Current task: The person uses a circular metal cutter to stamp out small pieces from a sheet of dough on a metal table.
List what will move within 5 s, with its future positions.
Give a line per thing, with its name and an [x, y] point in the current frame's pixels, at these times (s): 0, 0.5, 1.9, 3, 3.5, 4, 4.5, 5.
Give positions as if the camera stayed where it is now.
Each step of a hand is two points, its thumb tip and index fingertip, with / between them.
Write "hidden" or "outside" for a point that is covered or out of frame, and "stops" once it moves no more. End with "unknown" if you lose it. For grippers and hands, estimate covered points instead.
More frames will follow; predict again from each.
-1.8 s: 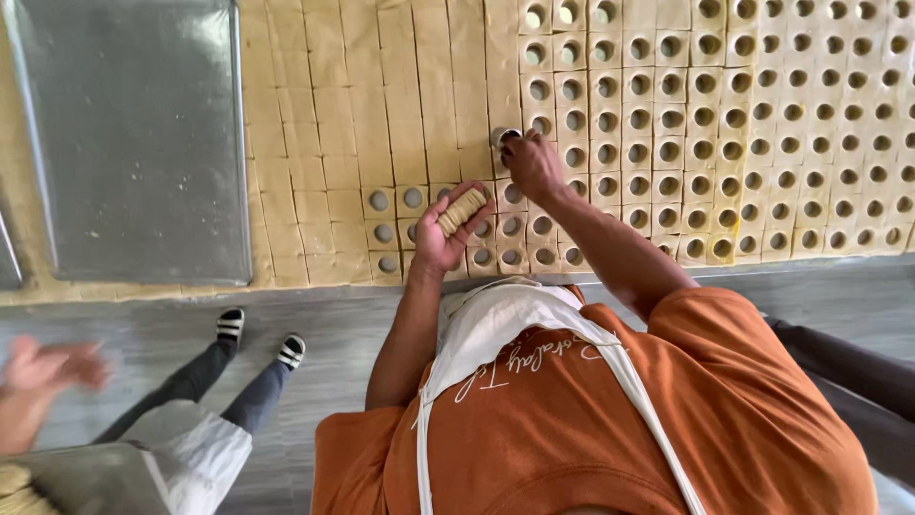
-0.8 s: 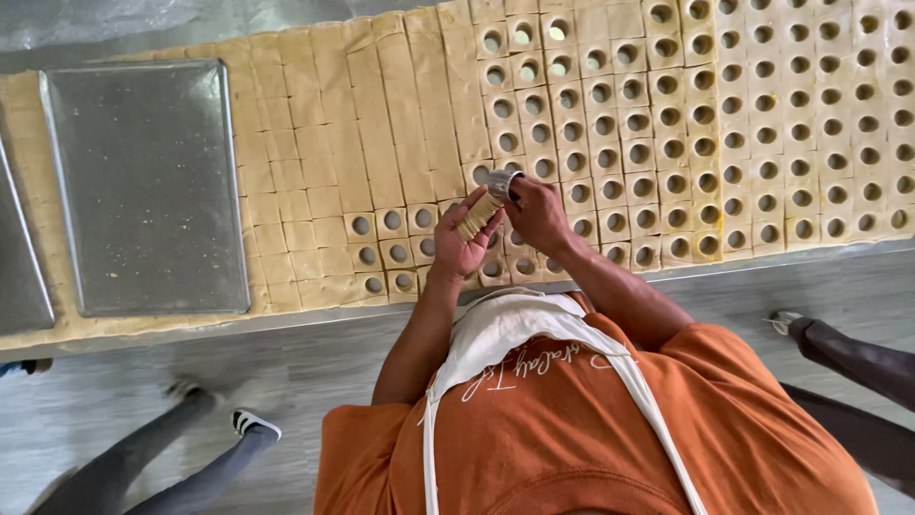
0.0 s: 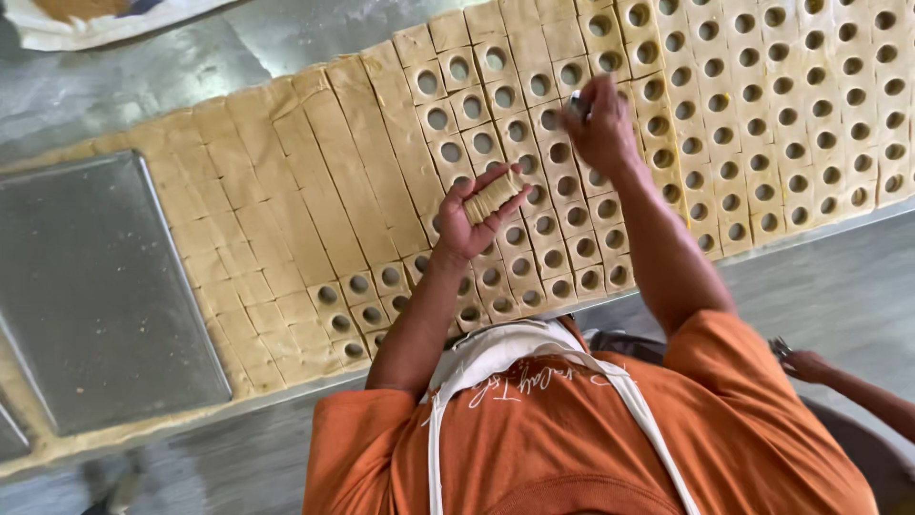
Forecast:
round metal cutter: [578, 104] [552, 35] [571, 42] [496, 266] [444, 339] [371, 375] [374, 305] [421, 291]
stack of dough discs: [492, 196] [506, 117] [527, 75] [467, 302] [422, 370] [346, 460] [307, 416] [278, 384]
metal baking tray: [94, 290] [94, 290] [94, 290] [94, 290] [94, 290] [94, 290] [247, 306] [273, 271]
left hand: [470, 181]/[506, 166] [500, 105]/[521, 88] [531, 66]/[557, 45] [438, 291]/[476, 265] [399, 360]/[426, 329] [317, 467]/[342, 414] [271, 427]/[300, 378] [237, 397]/[265, 354]
right hand: [561, 118]/[586, 99] [552, 54]/[552, 17] [590, 7]/[583, 50] [498, 263]/[503, 252] [443, 352]/[457, 337] [373, 375]/[385, 382] [362, 328]/[368, 316] [411, 313]/[418, 308]

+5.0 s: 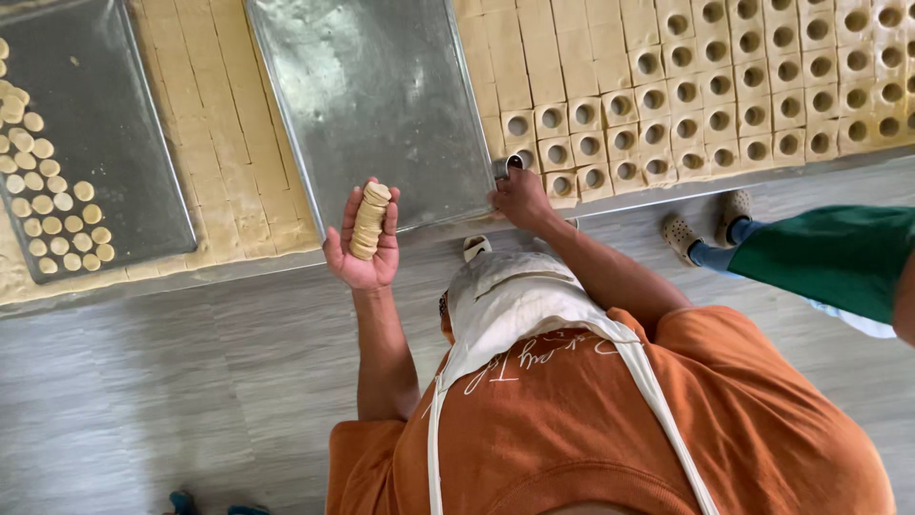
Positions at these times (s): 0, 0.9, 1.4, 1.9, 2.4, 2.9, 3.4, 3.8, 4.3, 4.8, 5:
round metal cutter: [508, 167] hidden hidden [629, 145] [612, 184] [602, 215] [681, 303] [652, 211] [566, 40] outside outside
stack of dough discs: [370, 219] [214, 76] [188, 64] stops
metal baking tray: [375, 100] [244, 72] stops
left hand: [326, 229]/[358, 190] [243, 78]/[211, 57] [348, 137]/[345, 112] [449, 406]/[485, 425] [704, 405]/[733, 408] outside [663, 320]/[678, 304] [499, 213]/[499, 212] [527, 8]/[524, 13] outside outside
right hand: [493, 190]/[500, 187] [610, 106]/[603, 49] [621, 112]/[624, 86] [604, 175]/[604, 157] [598, 206]/[594, 193] [590, 243]/[582, 232] [669, 308]/[666, 298] [637, 225]/[646, 226] [553, 48]/[570, 17] outside outside

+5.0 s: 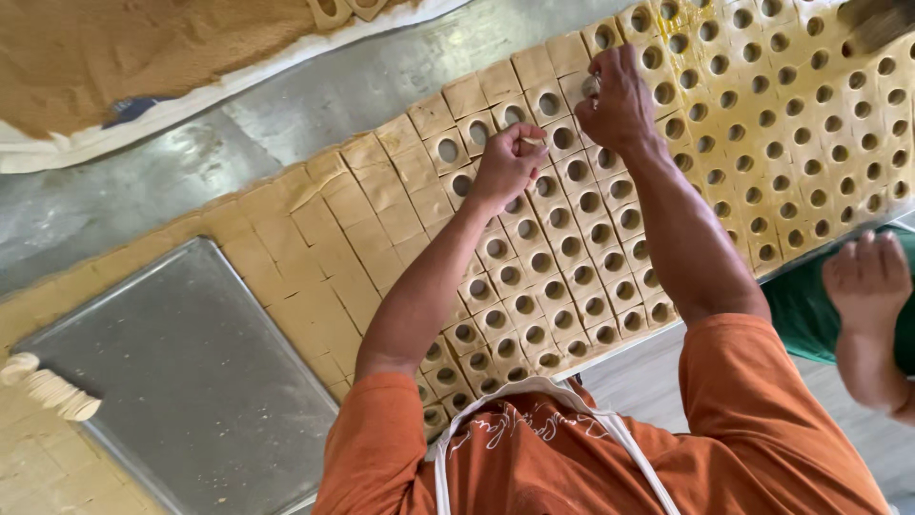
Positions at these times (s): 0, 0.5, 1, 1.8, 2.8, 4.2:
round metal cutter: [592, 89] [581, 82] [559, 90] [547, 179] [560, 66] [528, 152]
stack of dough discs: [532, 143] [547, 125] hidden hidden hidden hidden
left hand: [547, 150]/[546, 140] [567, 137]/[558, 104] [560, 121]/[567, 108] [527, 147]/[542, 158] [530, 105]/[530, 107] [510, 129]/[531, 141]
right hand: [592, 103]/[599, 70] [550, 107]/[575, 68] [576, 135]/[555, 88] [559, 165]/[560, 159] [559, 85]/[563, 49] [538, 145]/[545, 139]

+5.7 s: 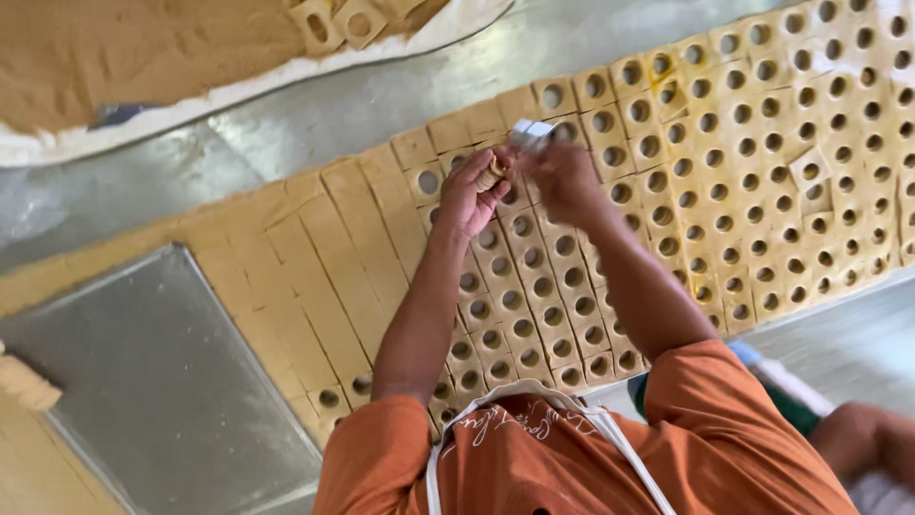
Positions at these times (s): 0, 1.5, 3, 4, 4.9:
round metal cutter: [530, 136] [520, 124] [527, 143] [540, 158] [502, 220]
stack of dough discs: [490, 175] [500, 175] [498, 202] [520, 207] [473, 244]
left hand: [484, 155]/[498, 158] [510, 166]/[517, 142] [518, 200]/[513, 178] [526, 196]/[530, 175] [476, 225]/[484, 213]
right hand: [523, 162]/[524, 156] [522, 137]/[530, 124] [528, 166]/[527, 139] [552, 134]/[559, 168] [491, 227]/[500, 217]

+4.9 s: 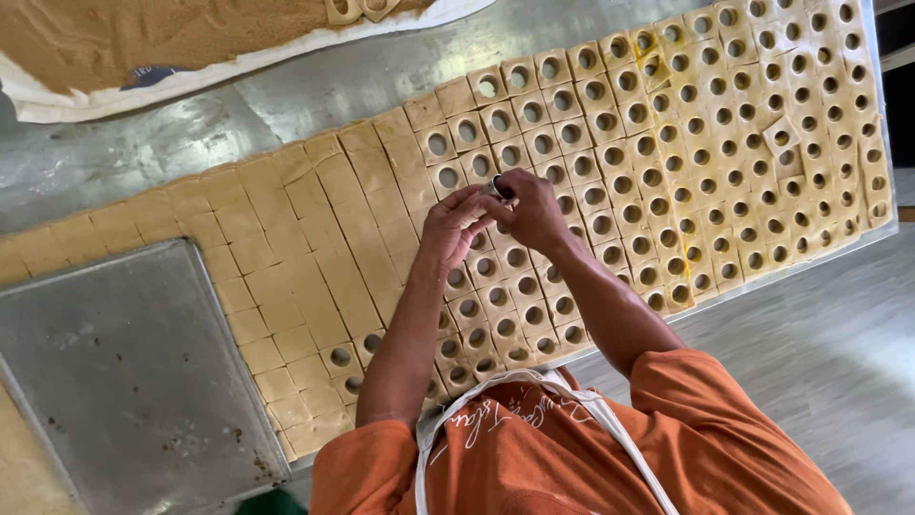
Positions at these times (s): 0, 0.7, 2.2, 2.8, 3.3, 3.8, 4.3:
round metal cutter: [499, 189] [513, 100] [520, 122] [500, 185] [521, 105] [482, 90] [480, 143]
stack of dough discs: [469, 215] [465, 172] [479, 173] [475, 207] [452, 184] [473, 168] [442, 202]
left hand: [472, 195]/[481, 184] [454, 156]/[485, 147] [486, 164]/[506, 132] [459, 196]/[478, 183] [443, 173]/[470, 157] [475, 150]/[487, 125] [437, 187]/[458, 167]
right hand: [488, 196]/[497, 187] [512, 118]/[512, 85] [534, 102]/[537, 138] [494, 185]/[503, 185] [501, 132]/[502, 130] [487, 112]/[488, 106] [473, 160]/[469, 145]

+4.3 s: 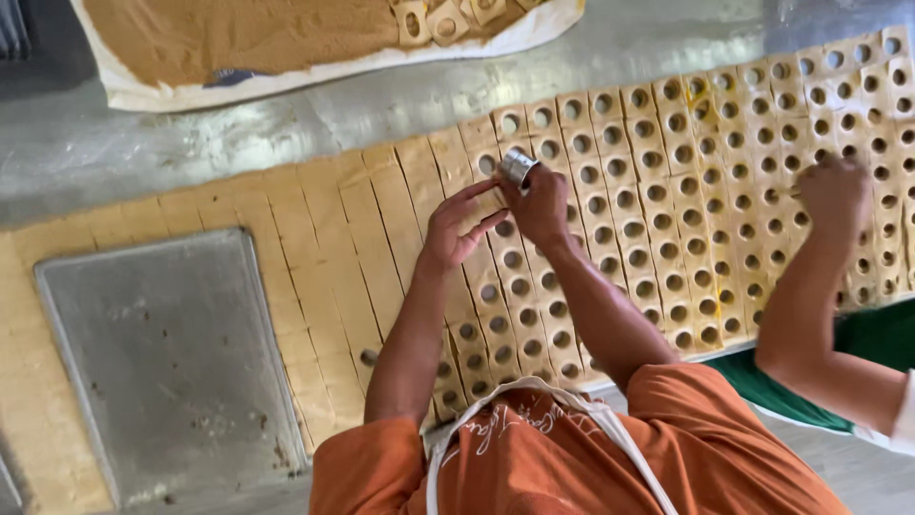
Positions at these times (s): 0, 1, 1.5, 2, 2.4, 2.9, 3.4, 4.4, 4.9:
round metal cutter: [518, 166] [329, 316] [366, 289] [526, 111] [510, 111] [502, 109] [500, 119] [469, 305] [516, 287]
stack of dough discs: [479, 215] [250, 334] [91, 261] stops
left hand: [471, 203]/[493, 186] [230, 341]/[242, 302] [148, 266]/[105, 235] [435, 173]/[435, 161] [493, 145]/[493, 128] [498, 136]/[503, 119] [485, 124]/[497, 131] [449, 305]/[459, 297] [463, 313]/[468, 303]
right hand: [508, 181]/[507, 167] [325, 337]/[314, 318] [368, 303]/[365, 298] [531, 123]/[529, 98] [517, 130]/[515, 102] [515, 138]/[500, 108] [509, 93]/[512, 127] [461, 311]/[472, 300] [500, 293]/[513, 293]

